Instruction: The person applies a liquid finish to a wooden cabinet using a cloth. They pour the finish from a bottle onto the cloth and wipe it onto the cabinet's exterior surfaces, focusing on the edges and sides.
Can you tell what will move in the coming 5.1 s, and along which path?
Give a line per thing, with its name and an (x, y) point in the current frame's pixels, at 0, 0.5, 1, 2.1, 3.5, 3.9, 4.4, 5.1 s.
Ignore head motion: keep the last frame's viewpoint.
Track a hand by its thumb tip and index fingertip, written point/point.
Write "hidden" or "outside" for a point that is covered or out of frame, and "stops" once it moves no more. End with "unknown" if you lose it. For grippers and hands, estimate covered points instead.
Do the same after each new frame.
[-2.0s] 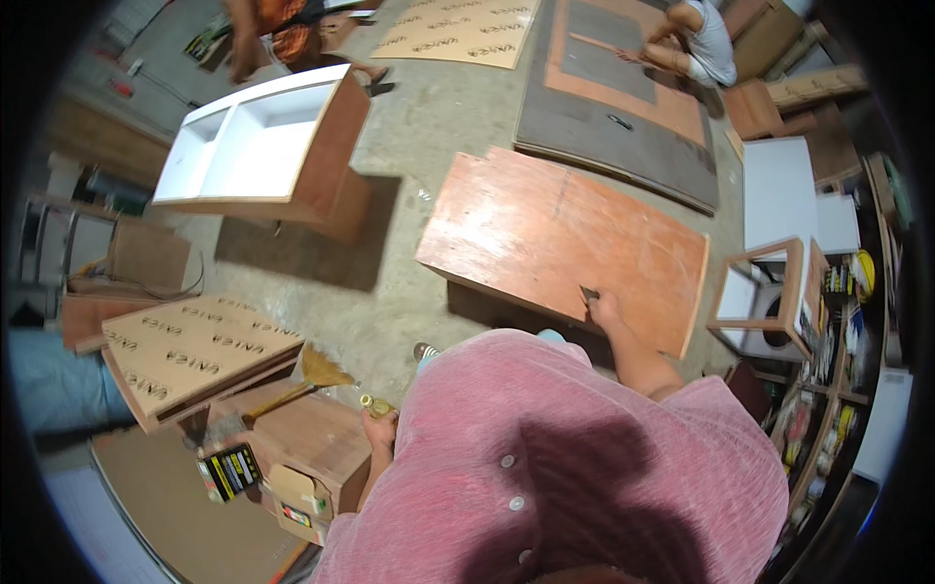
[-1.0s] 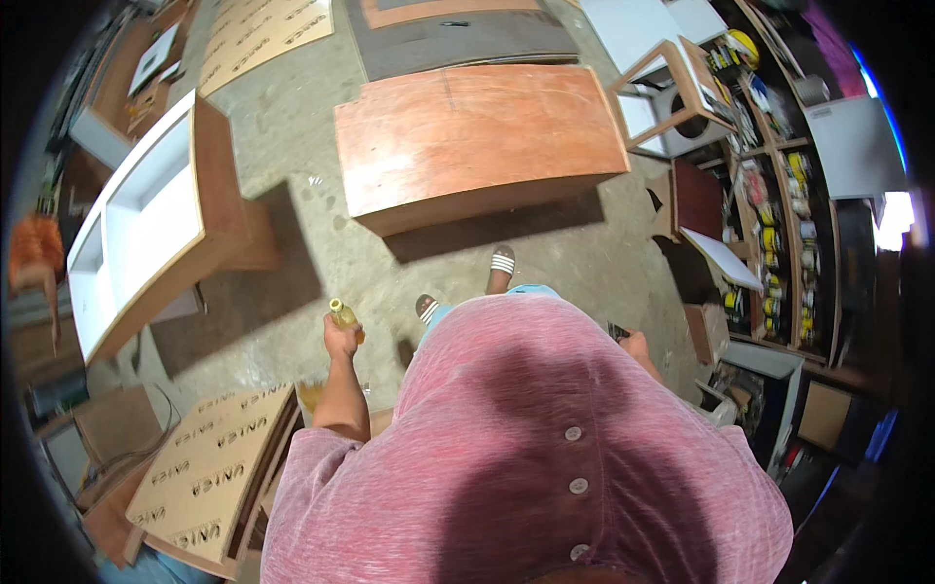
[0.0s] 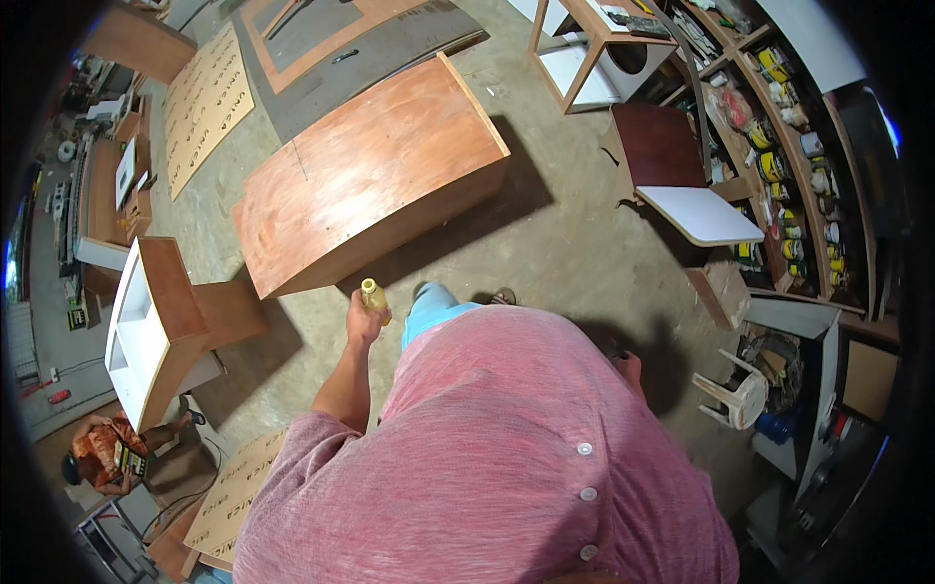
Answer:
small bottle of amber liquid: (374, 298) (490, 161) (534, 72) (561, 131) outside outside outside outside
dark metal scraper blade: (614, 352) (663, 236) (682, 127) (538, 21) (649, 7) (655, 12) stops
left hand: (387, 310)/(370, 292) (493, 189)/(480, 167) (544, 106)/(521, 86) (559, 138)/(531, 157) (540, 20)/(522, 10) outside outside outside
right hand: (617, 358)/(618, 352) (662, 267)/(660, 262) (694, 161)/(691, 156) (539, 20)/(526, 21) (650, 43)/(649, 41) (656, 49)/(657, 48) (664, 55)/(667, 59) (651, 51)/(654, 55)

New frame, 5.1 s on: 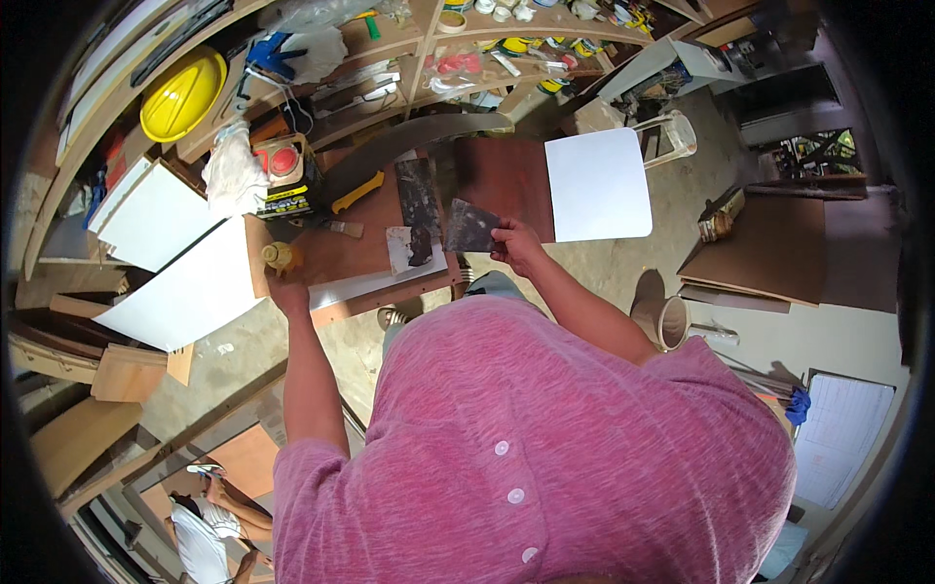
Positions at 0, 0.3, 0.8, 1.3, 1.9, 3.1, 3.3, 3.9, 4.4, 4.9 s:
dark metal scraper blade: (472, 228) (444, 218) (407, 208) (407, 179) (421, 192) (446, 220) stops
left hand: (298, 265)/(272, 255) (305, 309)/(279, 307) (360, 411)/(376, 416) (551, 373)/(555, 375) (614, 368)/(613, 368) (649, 326)/(647, 322) (652, 343)/(649, 339) (640, 382)/(640, 375) (625, 426)/(625, 417) (622, 459)/(622, 453)
right hand: (492, 231)/(492, 226) (470, 214)/(469, 206) (422, 187)/(415, 178) (416, 151)/(402, 147) (394, 145)/(385, 136) (510, 339)/(497, 340) (523, 324)/(511, 324) (509, 268)/(504, 268) (532, 307)/(526, 306) (573, 403)/(572, 398)

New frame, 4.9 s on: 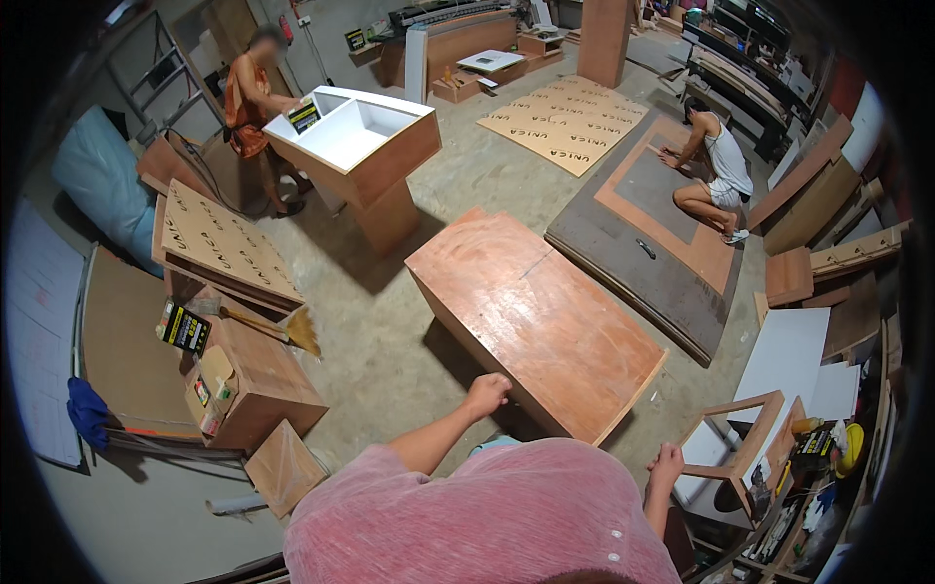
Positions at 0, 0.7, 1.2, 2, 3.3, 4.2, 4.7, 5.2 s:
left hand: (509, 382)/(509, 391) (591, 344)/(592, 344) (594, 325)/(611, 326) (544, 299)/(616, 308) (657, 416)/(672, 457) outside outside outside
right hand: (667, 443)/(660, 447) (577, 383)/(592, 349) (579, 382)/(613, 332) (552, 429)/(572, 369) (602, 451)/(639, 436) outside outside outside

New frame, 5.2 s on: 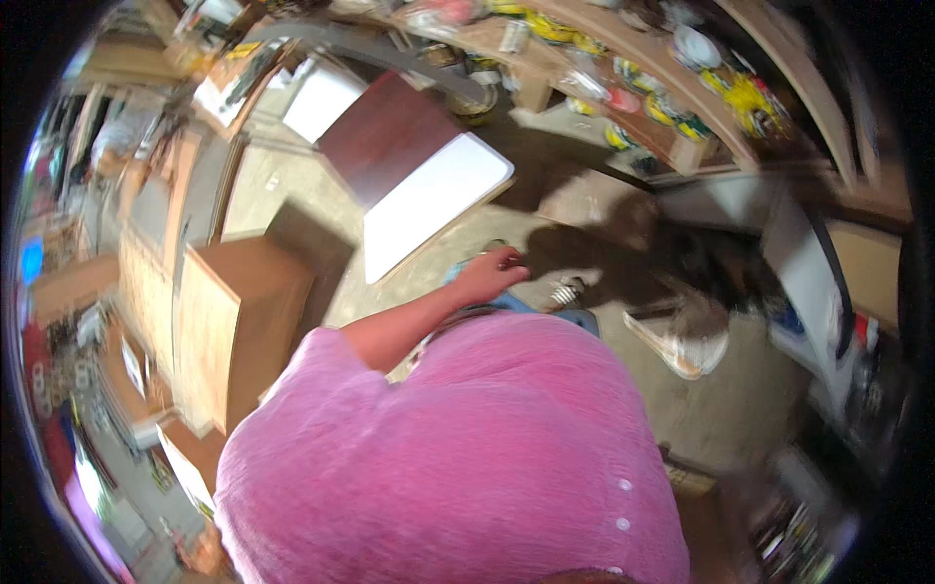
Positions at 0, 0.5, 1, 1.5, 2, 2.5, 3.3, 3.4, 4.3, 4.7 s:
low paint-stained wooden stool: (599, 207) (599, 207) (599, 207) (596, 210) (592, 202) (587, 218) hidden hidden (351, 322) (343, 309)
left hand: (525, 273)/(518, 257) (533, 350)/(512, 353) (541, 403)/(527, 406) (538, 401)/(527, 406) (545, 403)/(535, 409) (550, 445)/(543, 449) (413, 476)/(417, 476) (416, 477)/(421, 478) (377, 493)/(385, 495) (390, 494)/(399, 495)
right hand: (608, 365)/(607, 364) (669, 266)/(671, 274) (643, 225)/(654, 231) (649, 217)/(649, 224) (647, 214)/(639, 218) (616, 198)/(609, 195) (444, 264)/(449, 259) (435, 267)/(440, 262) (363, 296)/(370, 294) (355, 296)/(360, 293)

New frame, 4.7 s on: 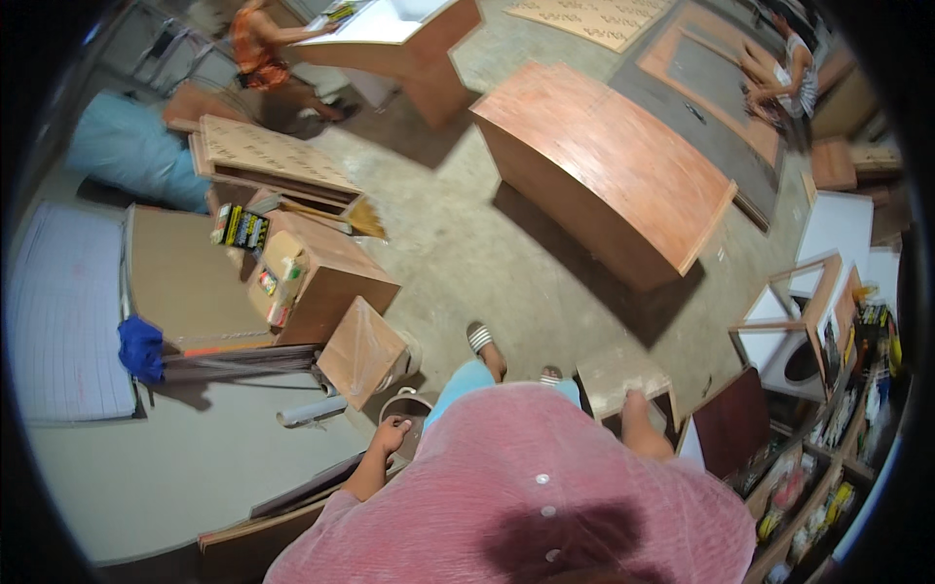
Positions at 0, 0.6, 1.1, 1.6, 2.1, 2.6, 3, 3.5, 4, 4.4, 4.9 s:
plywood cabinet with three white compartments: (602, 172) (602, 172) (602, 172) (602, 172) (602, 172) (602, 172) (602, 172) (602, 172) (571, 193) (575, 209) (577, 212)
low paint-stained wooden stool: (624, 384) (549, 277) (528, 270) (532, 275) (542, 263) (542, 263) (542, 263) (542, 263) (542, 263) hidden hidden
left hand: (409, 421)/(400, 418) (388, 338)/(387, 340) (429, 398)/(425, 405) (404, 344)/(396, 356) (429, 348)/(427, 354) (449, 307)/(447, 310) (454, 385)/(452, 385) (440, 387)/(441, 391) (445, 226)/(443, 231) (553, 106)/(553, 102) (588, 119)/(586, 118)
right hand: (630, 393)/(627, 393) (555, 286)/(561, 285) (559, 298)/(562, 297) (586, 300)/(588, 306) (597, 304)/(600, 304) (679, 143)/(681, 148) (653, 123)/(658, 137) (659, 131)/(665, 139) (653, 147)/(656, 152) (641, 153)/(644, 160) (638, 149)/(640, 156)

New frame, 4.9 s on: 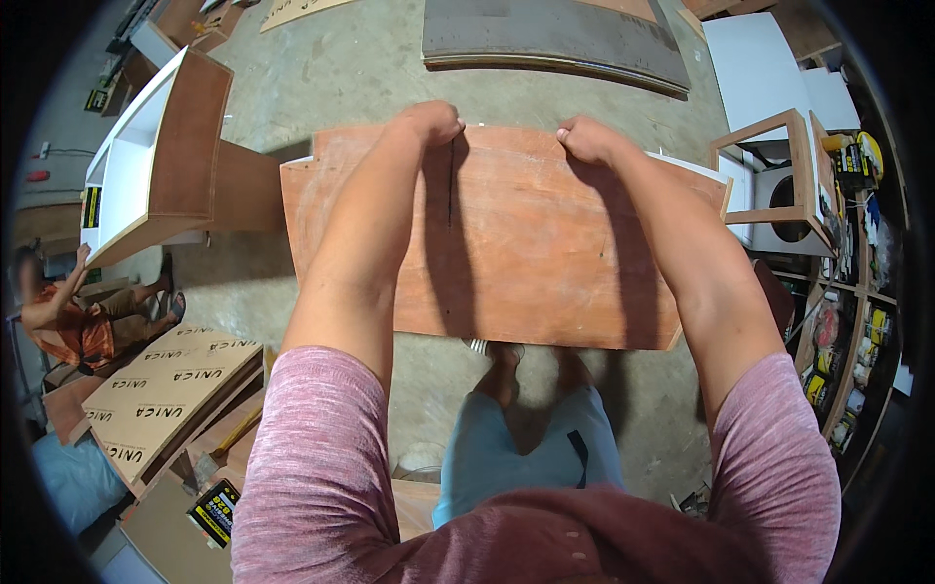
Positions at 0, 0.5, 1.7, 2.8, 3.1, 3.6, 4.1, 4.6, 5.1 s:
plywood cabinet with three white compartments: (504, 237) (511, 232) (512, 273) (505, 287) (508, 293) (502, 323) (506, 314) (523, 305) (523, 305)
left hand: (459, 125)/(450, 122) (441, 256)/(435, 238) (456, 295)/(431, 296) (448, 311)/(437, 315) (447, 327)/(438, 331) (438, 370)/(428, 369) (439, 366)/(414, 350) (387, 458)/(345, 451) (562, 479)/(546, 459)
right hand: (558, 129)/(562, 134) (554, 268)/(555, 266) (518, 374)/(528, 378) (530, 387)/(529, 376) (532, 395)/(529, 391) (515, 437)/(514, 433) (546, 403)/(525, 388) (686, 444)/(705, 416) (758, 470)/(768, 457)

